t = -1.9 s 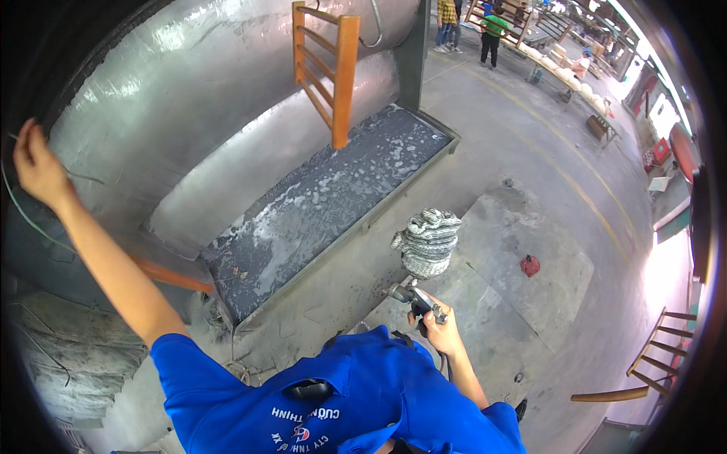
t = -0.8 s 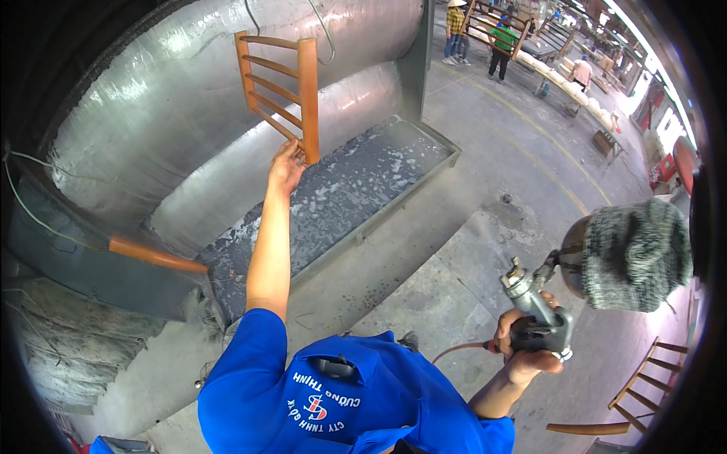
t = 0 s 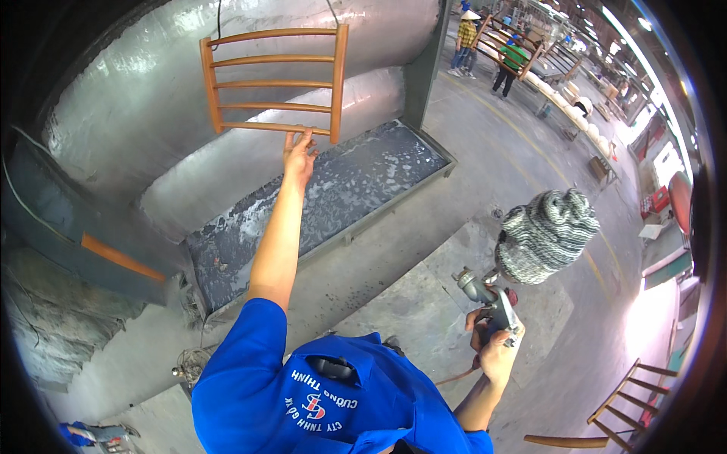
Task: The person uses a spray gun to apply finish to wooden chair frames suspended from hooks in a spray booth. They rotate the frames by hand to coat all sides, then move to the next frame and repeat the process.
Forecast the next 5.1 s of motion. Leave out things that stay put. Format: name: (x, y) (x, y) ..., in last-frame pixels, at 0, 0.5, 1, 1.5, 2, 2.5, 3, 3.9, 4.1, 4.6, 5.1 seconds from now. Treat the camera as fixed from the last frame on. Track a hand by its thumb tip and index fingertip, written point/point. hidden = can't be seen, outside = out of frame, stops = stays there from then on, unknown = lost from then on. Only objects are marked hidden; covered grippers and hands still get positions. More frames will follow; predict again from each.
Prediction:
spray gun with cloth-covered cup: (494, 302) (451, 278) (448, 294) (477, 287) (453, 303) (465, 300) (523, 111) outside outside hidden (468, 163)
wooden slatted chair frame: (276, 84) (270, 93) (267, 103) (267, 101) (265, 94) (257, 97) (234, 109) (215, 106) (215, 107) (206, 111) (191, 124)
left hand: (309, 131)/(300, 126) (321, 133)/(307, 130) (260, 169)/(266, 160) (214, 185)/(224, 172) (218, 187)/(236, 173) (243, 194)/(243, 182) (250, 196)/(240, 191) (243, 192)/(230, 192) (243, 191)/(230, 191) (248, 189)/(233, 192) (204, 189)/(191, 186)
right hand: (508, 333)/(488, 287) (476, 336)/(436, 250) (482, 337)/(438, 276) (494, 330)/(467, 268) (468, 340)/(446, 289) (489, 328)/(455, 293) (590, 116)/(524, 132) unknown

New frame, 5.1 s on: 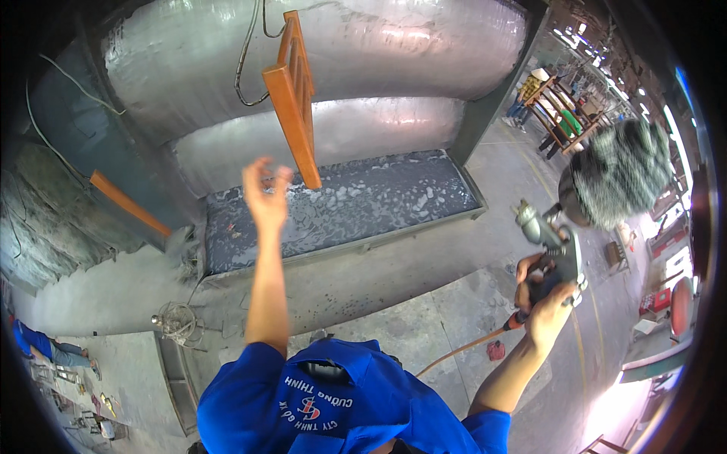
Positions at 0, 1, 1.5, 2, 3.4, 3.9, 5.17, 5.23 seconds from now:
spray gun with cloth-covered cup: (559, 247) (509, 356) (500, 354) (513, 342) (474, 302) (458, 300) (481, 12) (467, 13)
wooden slatted chair frame: (295, 96) (314, 110) (318, 105) (309, 87) (238, 109) (231, 121) (194, 108) (193, 107)
metal wire hanger hook: (243, 57) (253, 73) (286, 64) (199, 30) (186, 81) (236, 76) (211, 64) (211, 64)
left hand: (288, 168)/(272, 159) (270, 64)/(262, 64) (309, 54)/(299, 61) outside outside outside (210, 13)/(189, 33) (208, 11)/(187, 32)
right hand: (582, 284)/(550, 236) (527, 388)/(503, 348) (517, 385)/(491, 344) (524, 375)/(506, 327) (487, 346)/(462, 284) (478, 335)/(445, 286) (554, 32)/(479, 59) (499, 24)/(448, 44)

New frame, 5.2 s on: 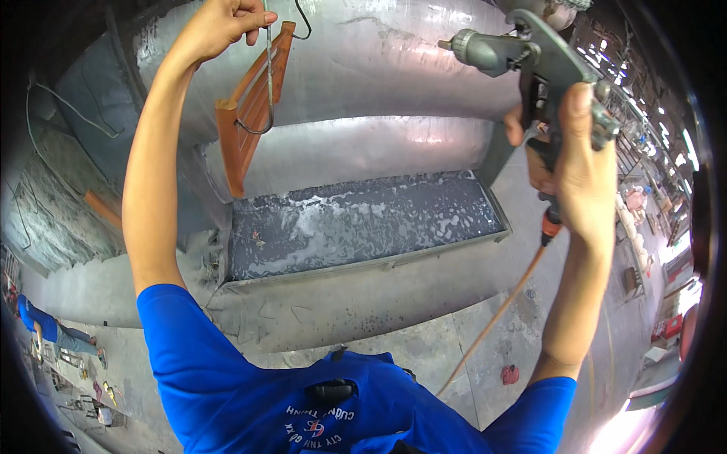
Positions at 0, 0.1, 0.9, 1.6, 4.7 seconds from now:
spray gun with cloth-covered cup: (540, 59) (530, 60) (428, 161) (482, 307) (400, 263)
wooden slatted chair frame: (252, 108) (251, 107) (233, 115) (244, 124) (196, 143)
metal wire hanger hook: (269, 68) (269, 68) (262, 74) (287, 64) (126, 113)
left hand: (280, 17)/(256, 34) (278, 15)/(255, 32) (259, 8)/(248, 20) outside outside
right hand: (593, 84)/(532, 95) (557, 76)/(509, 80) (436, 188)/(414, 159) (497, 354)/(476, 290) (417, 310)/(398, 250)

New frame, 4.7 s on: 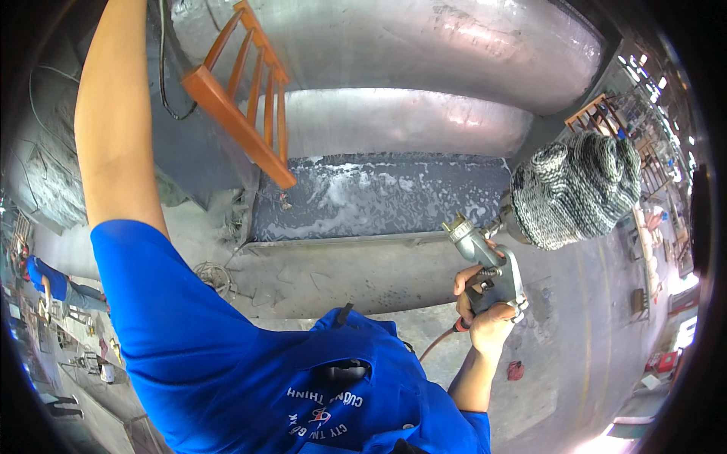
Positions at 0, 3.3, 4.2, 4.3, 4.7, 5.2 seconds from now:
spray gun with cloth-covered cup: (492, 261) (467, 300) (420, 199) (402, 157) (274, 52) outside
wooden slatted chair frame: (244, 100) hidden (159, 103) (156, 109) (144, 116) (142, 113)
metal wire hanger hook: (162, 62) hidden (139, 77) (145, 74) (135, 79) (126, 83)
right hand: (514, 313)/(482, 244) (481, 344)/(449, 284) (465, 246)/(398, 184) (462, 192)/(380, 152) (280, 24)/(309, 97) outside/(307, 14)

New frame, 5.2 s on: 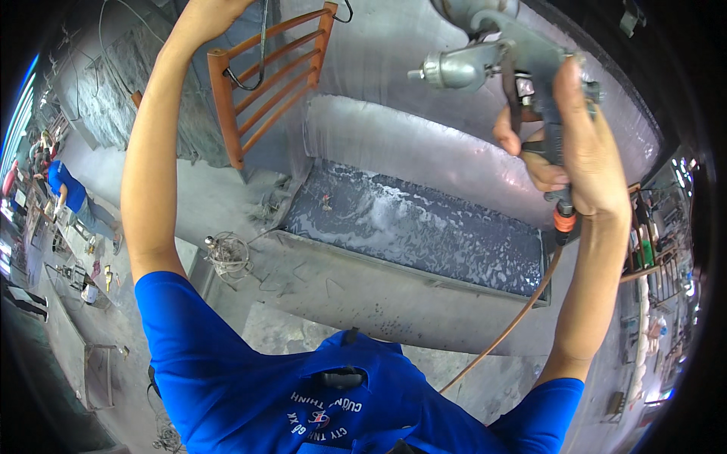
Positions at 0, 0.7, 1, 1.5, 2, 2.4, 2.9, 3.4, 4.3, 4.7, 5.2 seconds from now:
spray gun with cloth-covered cup: (517, 62) (579, 247) (544, 313) (481, 303) (476, 237) (535, 211) (549, 81) (581, 281) (537, 443) stops
wooden slatted chair frame: (270, 82) (294, 113) (357, 84) (328, 59) (314, 48) (317, 54) (319, 54) (312, 73) (526, 187) stops
wooden slatted chair frame: (642, 233) (642, 233) (642, 233) (642, 233) (642, 233) (642, 233) (642, 233) (636, 253) (633, 265) (644, 274) (625, 276)
metal wire hanger hook: (264, 43) (321, 60) (395, 24) outside hidden hidden hidden hidden hidden hidden hidden
left hand: outside outside outside outside outside outside outside outside (595, 282)/(597, 254) (584, 237)/(584, 212) (552, 221)/(547, 213)
right hand: (565, 42)/(515, 112) (611, 285)/(571, 235) (555, 352)/(538, 290) (480, 340)/(471, 287) (484, 283)/(465, 226) (557, 252)/(517, 209) (611, 112)/(529, 155) (590, 313)/(568, 264) outside/(534, 437) (534, 453)/(529, 442) (539, 453)/(536, 435)

